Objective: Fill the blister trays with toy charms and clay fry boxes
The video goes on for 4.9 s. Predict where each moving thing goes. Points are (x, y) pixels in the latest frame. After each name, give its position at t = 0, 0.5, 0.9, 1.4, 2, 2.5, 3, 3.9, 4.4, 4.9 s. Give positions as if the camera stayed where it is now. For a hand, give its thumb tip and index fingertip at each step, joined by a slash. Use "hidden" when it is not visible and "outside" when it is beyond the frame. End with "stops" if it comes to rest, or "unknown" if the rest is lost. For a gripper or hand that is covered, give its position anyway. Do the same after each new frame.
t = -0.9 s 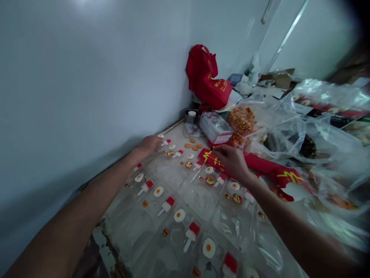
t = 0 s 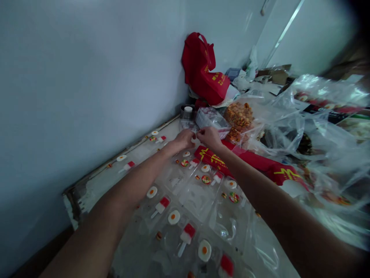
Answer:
small orange food charm: hidden (207, 143) (173, 151) (119, 158) (117, 164) (116, 169) stops
small orange food charm: hidden hidden (115, 155) (67, 182) (90, 174) (100, 171) (89, 180) (126, 191) (128, 186) hidden
left hand: (191, 145)/(192, 142) (190, 134)/(190, 133) (120, 152)/(121, 141) (74, 184)/(76, 173) (93, 177)/(90, 173) (103, 175)/(97, 173) unknown
right hand: (199, 136)/(198, 139) (206, 141)/(207, 142) (171, 148)/(171, 151) (119, 166)/(119, 163) (117, 171)/(119, 173) (111, 167)/(114, 164) (85, 182)/(95, 173) (131, 187)/(132, 187) (170, 146)/(170, 145) (187, 140)/(188, 143)

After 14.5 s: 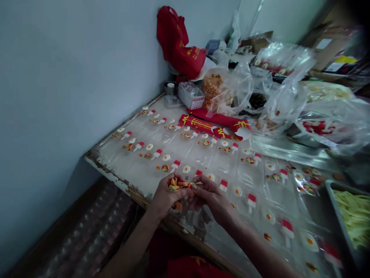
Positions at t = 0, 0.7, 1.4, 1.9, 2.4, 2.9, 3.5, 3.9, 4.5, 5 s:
handful of colorful food charms: (176, 188) (154, 186) (188, 179) (203, 188) (224, 203) (260, 221) (283, 237) (294, 248) (324, 258) (296, 229)
round pizza charm: (191, 185) (191, 176) hidden hidden (188, 179) stops
round pizza charm: hidden hidden (201, 178) (206, 182) (211, 186) (215, 189) stops
round pizza charm: hidden hidden hidden hidden (244, 208) (249, 210) (255, 211) (260, 213) (260, 213) hidden
round pizza charm: hidden hidden hidden hidden hidden (291, 221) hidden hidden hidden (311, 251)
round pizza charm: hidden hidden hidden hidden hidden hidden hidden hidden outside (337, 269)
left hand: (193, 192)/(183, 184) (161, 180)/(154, 175) (198, 175)/(191, 170) (219, 187)/(210, 182) (239, 199)/(234, 194) (285, 220)/(271, 213) (297, 233)/(303, 229) (325, 256)/(314, 251) (362, 276)/(344, 263) (324, 223)/(308, 218)
right hand: (193, 184)/(193, 185) (195, 173)/(195, 173) (203, 178)/(202, 177) (224, 196)/(216, 187) (247, 206)/(248, 203) (298, 225)/(292, 221) (304, 239)/(296, 238) (330, 256)/(321, 254) outside outside/(333, 261)

